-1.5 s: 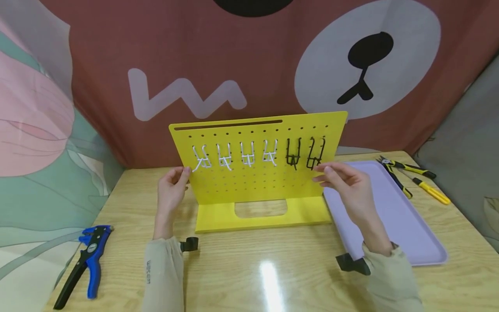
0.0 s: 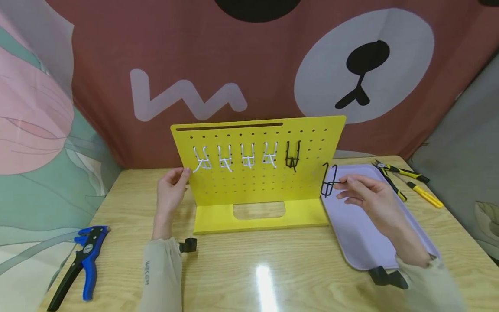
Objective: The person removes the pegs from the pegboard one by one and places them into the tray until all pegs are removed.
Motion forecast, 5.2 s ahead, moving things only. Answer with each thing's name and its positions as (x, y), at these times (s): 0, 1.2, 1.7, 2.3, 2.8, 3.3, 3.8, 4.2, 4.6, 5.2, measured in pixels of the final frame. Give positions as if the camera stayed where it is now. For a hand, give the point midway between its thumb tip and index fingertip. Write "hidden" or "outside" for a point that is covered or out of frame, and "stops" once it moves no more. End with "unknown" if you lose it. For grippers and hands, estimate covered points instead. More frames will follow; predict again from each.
right hand: (346, 181) (343, 179) (341, 178) (342, 175) (351, 171) (344, 170) (312, 176) (301, 168) (291, 170) (293, 170)

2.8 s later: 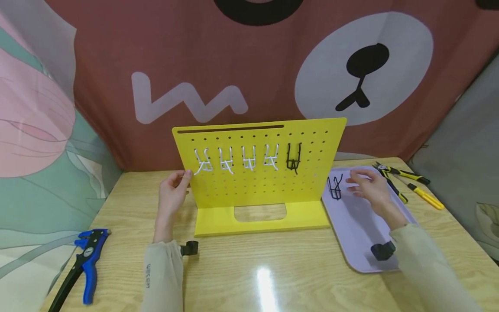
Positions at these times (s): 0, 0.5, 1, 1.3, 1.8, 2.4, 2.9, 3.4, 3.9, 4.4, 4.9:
black wire peg hook: (293, 160) (293, 160) (293, 160) (293, 160) (293, 159) (294, 159) (293, 159) (299, 159) (307, 175) (332, 180) (349, 175)
right hand: (352, 173) (345, 172) (313, 178) (302, 170) (293, 172) (294, 172) (297, 170) (304, 171) (315, 182) (343, 181) (364, 174)

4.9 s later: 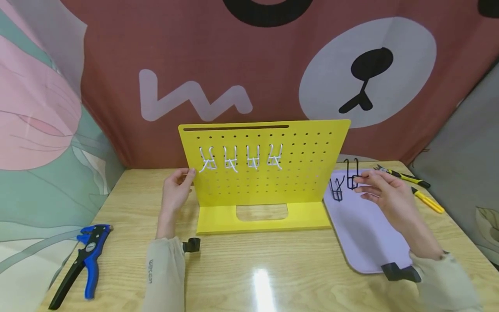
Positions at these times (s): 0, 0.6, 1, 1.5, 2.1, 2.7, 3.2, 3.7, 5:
black wire peg hook: (352, 176) (360, 180) (355, 184) (355, 190) stops
right hand: (367, 175) (371, 174) (363, 176) (360, 179) (359, 178) (362, 163) (312, 180) (288, 170) (277, 169)

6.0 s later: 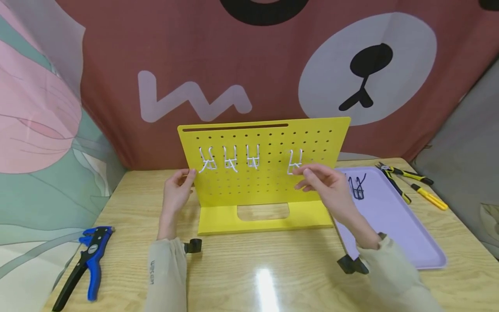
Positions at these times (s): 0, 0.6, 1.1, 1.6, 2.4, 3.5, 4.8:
white wire peg hook: (295, 164) (323, 181) (343, 193) (347, 203) (342, 209) stops
right hand: (304, 172) (334, 186) (356, 193) (356, 200) (352, 203) (351, 192) (279, 180)

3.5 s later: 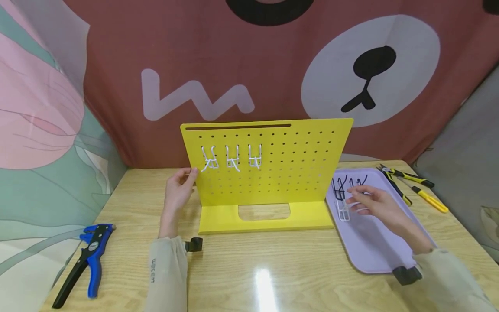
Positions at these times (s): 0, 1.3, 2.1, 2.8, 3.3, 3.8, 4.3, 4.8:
white wire peg hook: (255, 158) (255, 158) (255, 157) (255, 158) (253, 158) (262, 176) (277, 182) (297, 185)
right hand: (352, 193) (281, 180) (255, 166) (255, 168) (258, 167) (273, 176) (288, 181) (309, 183)

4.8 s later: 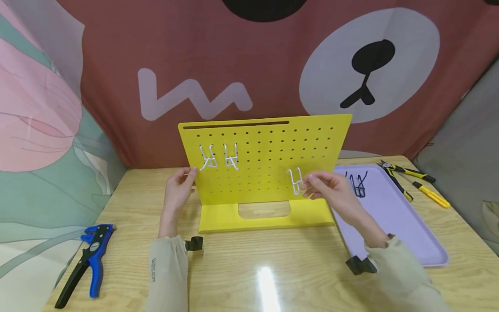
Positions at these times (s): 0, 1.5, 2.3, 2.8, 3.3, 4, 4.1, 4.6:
white wire peg hook: (296, 182) (362, 184) (361, 207) stops
right hand: (308, 180) (375, 182) (371, 199) (369, 198) (365, 183) (289, 188) (280, 185) (243, 170)

